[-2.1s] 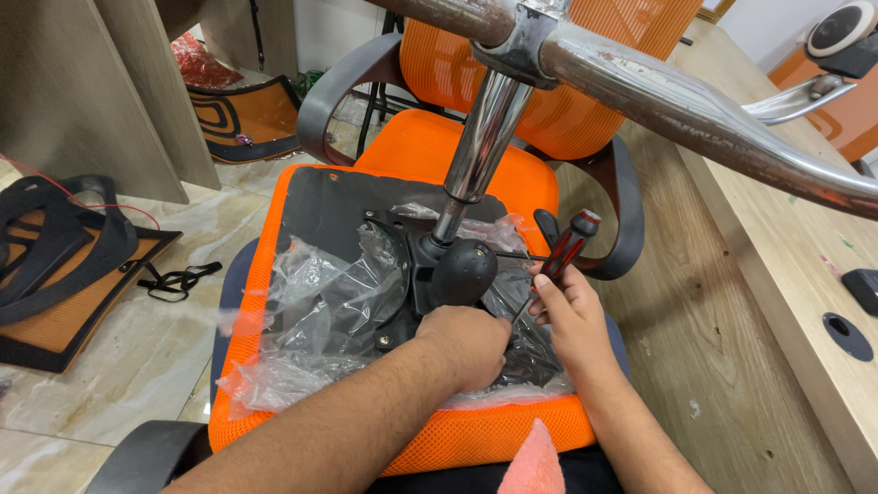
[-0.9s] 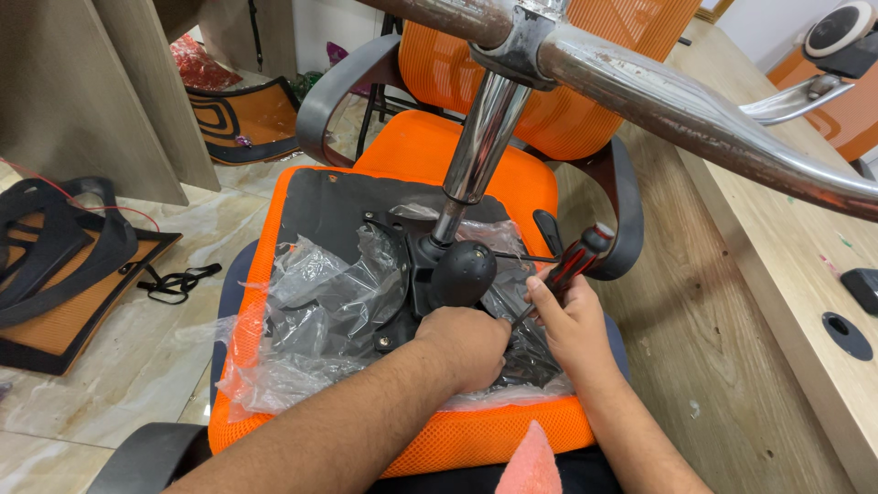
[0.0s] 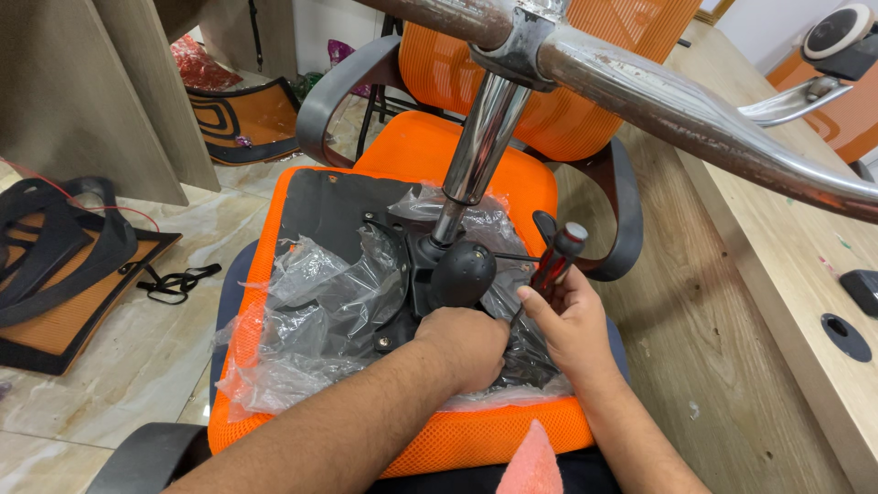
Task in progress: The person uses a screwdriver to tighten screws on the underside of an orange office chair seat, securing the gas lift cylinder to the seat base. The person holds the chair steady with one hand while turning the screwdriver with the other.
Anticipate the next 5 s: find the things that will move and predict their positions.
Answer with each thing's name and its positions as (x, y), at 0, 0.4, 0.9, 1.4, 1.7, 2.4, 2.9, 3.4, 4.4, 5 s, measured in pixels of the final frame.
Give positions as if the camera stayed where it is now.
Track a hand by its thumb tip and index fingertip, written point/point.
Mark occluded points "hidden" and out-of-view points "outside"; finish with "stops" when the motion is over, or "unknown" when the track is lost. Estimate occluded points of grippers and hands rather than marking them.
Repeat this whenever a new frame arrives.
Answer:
red and black screwdriver: (551, 269) (561, 260) (566, 266) (577, 276) (553, 262) (559, 265) (565, 262) (576, 273) (550, 265) (568, 269)
right hand: (523, 290)/(533, 276) (557, 286)/(532, 271) (543, 282)/(536, 277) (540, 281)/(542, 286) (537, 289)/(530, 277) (535, 293)/(533, 277) (547, 285)/(537, 275) (543, 280)/(545, 284) (535, 295)/(527, 281) (551, 284)/(539, 272)

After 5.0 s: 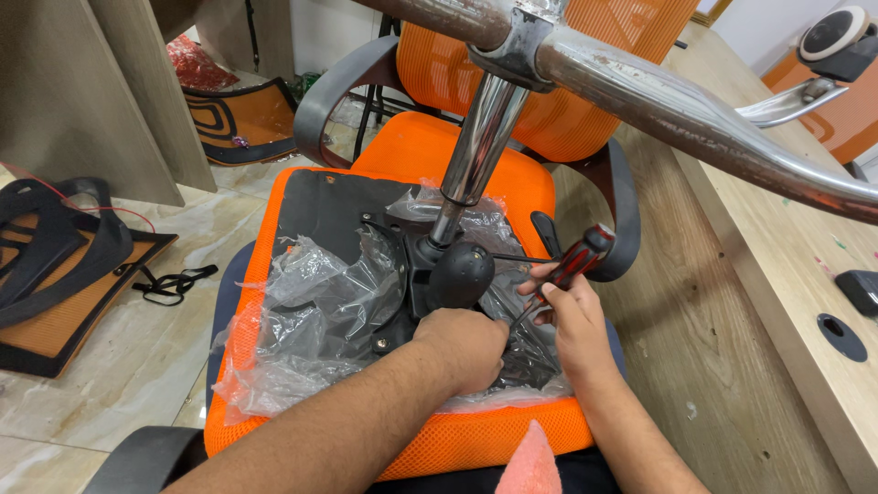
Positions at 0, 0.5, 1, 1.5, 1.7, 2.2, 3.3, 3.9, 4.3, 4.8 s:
red and black screwdriver: (567, 270) (571, 270) (575, 277) (556, 272) (569, 273) (575, 286) (560, 265) (564, 271) (577, 282) (554, 283)
right hand: (549, 285)/(537, 273) (542, 280)/(543, 281) (537, 283)/(543, 285) (519, 297)/(533, 280) (527, 289)/(540, 281) (523, 293)/(536, 293) (555, 282)/(533, 279) (554, 294)/(533, 280) (533, 284)/(538, 293) (518, 302)/(532, 293)

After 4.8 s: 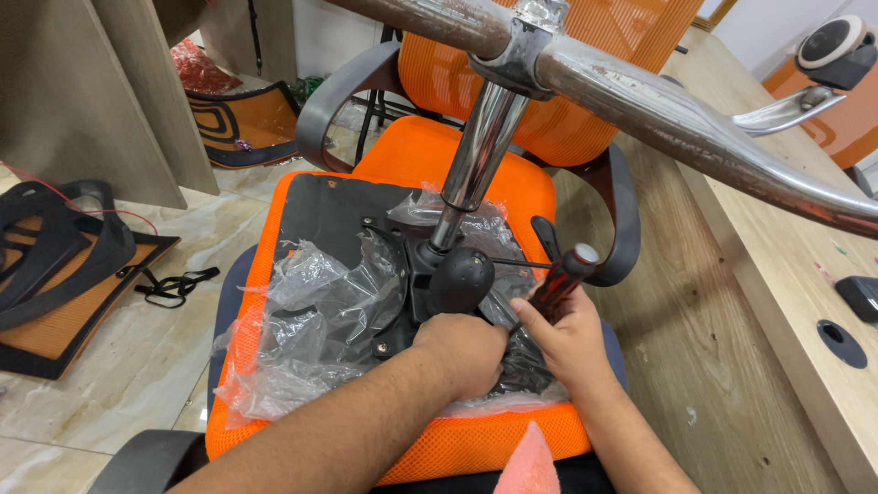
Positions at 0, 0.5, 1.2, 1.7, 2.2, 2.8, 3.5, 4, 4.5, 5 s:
red and black screwdriver: (554, 287) (567, 279) (576, 281) (569, 274) (576, 275) (564, 273) (563, 280) (550, 277) (559, 268) (572, 280)
right hand: (518, 306)/(532, 296) (545, 302)/(537, 288) (552, 300)/(544, 287) (551, 289)/(542, 274) (557, 287)/(558, 270) (535, 291)/(543, 271) (526, 295)/(540, 284) (529, 304)/(521, 287) (538, 289)/(523, 280) (538, 293)/(537, 289)

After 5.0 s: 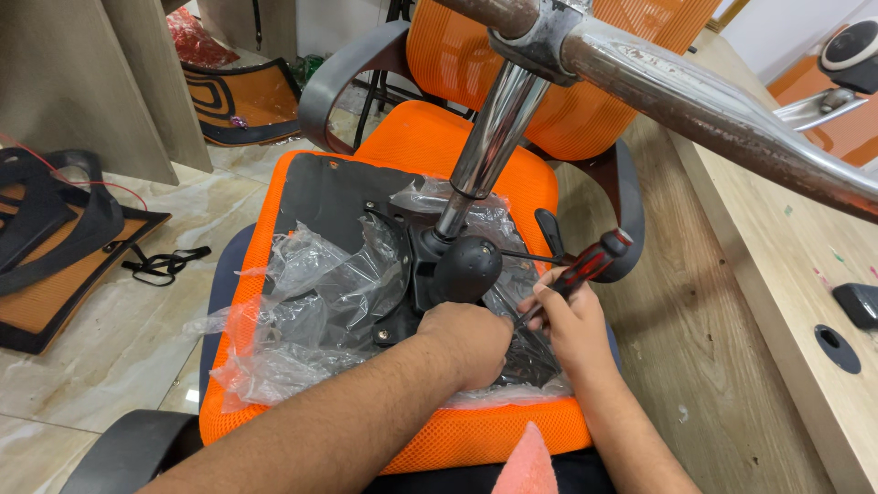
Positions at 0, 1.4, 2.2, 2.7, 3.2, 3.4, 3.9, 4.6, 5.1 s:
red and black screwdriver: (576, 274) (568, 267) (604, 270) (608, 273) (603, 271) (606, 268) (610, 270) (612, 269) (635, 275)
left hand: (494, 361)/(489, 343) (493, 357)/(489, 339) (499, 341)/(513, 329) (508, 350)/(515, 327) (499, 341)/(507, 332) (500, 335)/(509, 327) (500, 334)/(507, 320) (501, 332)/(509, 314) (500, 331)/(508, 312)
right hand: (542, 286)/(541, 282) (540, 288)/(541, 272) (581, 267)/(576, 275) (587, 266)/(579, 273) (581, 266)/(572, 274) (584, 264)/(576, 272) (588, 265)/(580, 270) (591, 264)/(580, 269) (612, 265)/(605, 267)

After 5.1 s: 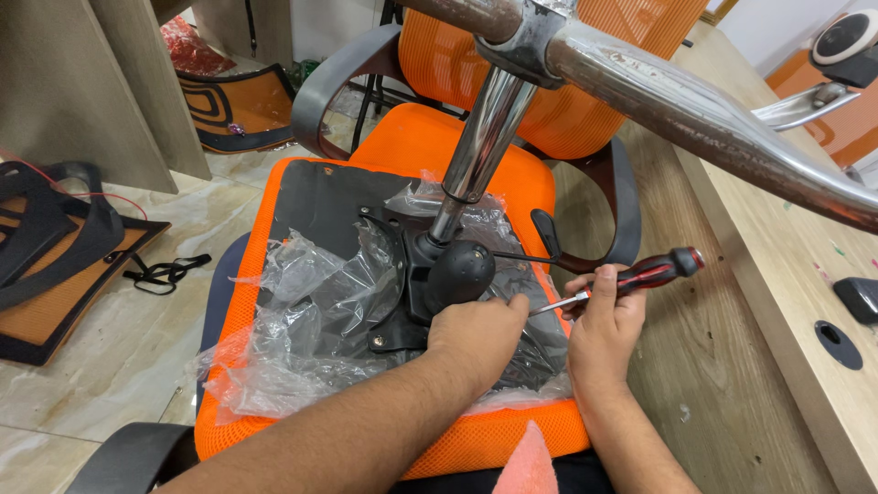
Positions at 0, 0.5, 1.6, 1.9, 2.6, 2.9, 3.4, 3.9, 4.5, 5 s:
red and black screwdriver: (631, 280) (581, 259) (523, 288) (600, 258) (591, 258) (580, 259) (579, 259) (555, 262) (514, 302) (550, 250)
left hand: (497, 336)/(504, 317) (497, 338)/(509, 308) (501, 346)/(515, 331) (503, 343)/(518, 331) (500, 350)/(513, 333) (498, 345)/(507, 324) (500, 347)/(508, 336) (503, 353)/(512, 341) (499, 353)/(505, 352) (492, 352)/(497, 346)
right hand: (609, 270)/(601, 272) (555, 277)/(556, 274) (523, 308)/(538, 296) (589, 274)/(585, 270) (613, 269)/(575, 272) (605, 266)/(564, 273) (557, 280)/(567, 272) (544, 281)/(542, 288) (523, 330)/(522, 301) (547, 276)/(558, 267)

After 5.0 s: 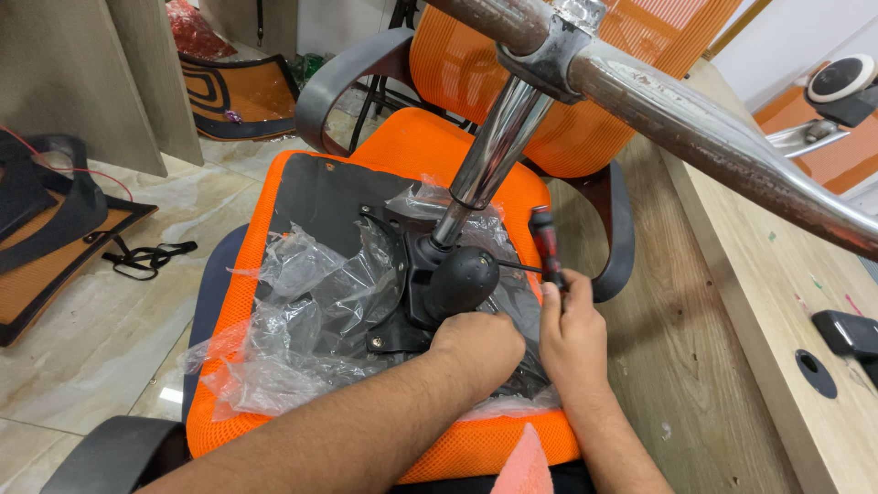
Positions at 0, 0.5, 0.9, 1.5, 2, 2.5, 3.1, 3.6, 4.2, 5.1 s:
red and black screwdriver: (551, 263) (520, 276) (527, 280) (533, 273) (528, 276) (529, 277) (613, 273) (609, 280) (590, 276) (586, 275)
left hand: (489, 362)/(494, 355) (487, 354)/(492, 353) (492, 352)/(497, 345) (496, 352)/(505, 338) (502, 346)/(511, 340) (498, 350)/(507, 342) (497, 350)/(508, 342) (499, 346)/(507, 336) (495, 352)/(502, 347) (493, 363)/(500, 333)
right hand: (548, 289)/(559, 280) (520, 303)/(535, 294) (528, 300)/(536, 293) (534, 297)/(532, 295) (531, 300)/(529, 297) (540, 300)/(522, 300) (594, 282)/(592, 265) (597, 294)/(588, 274) (574, 290)/(568, 275) (557, 289)/(566, 274)

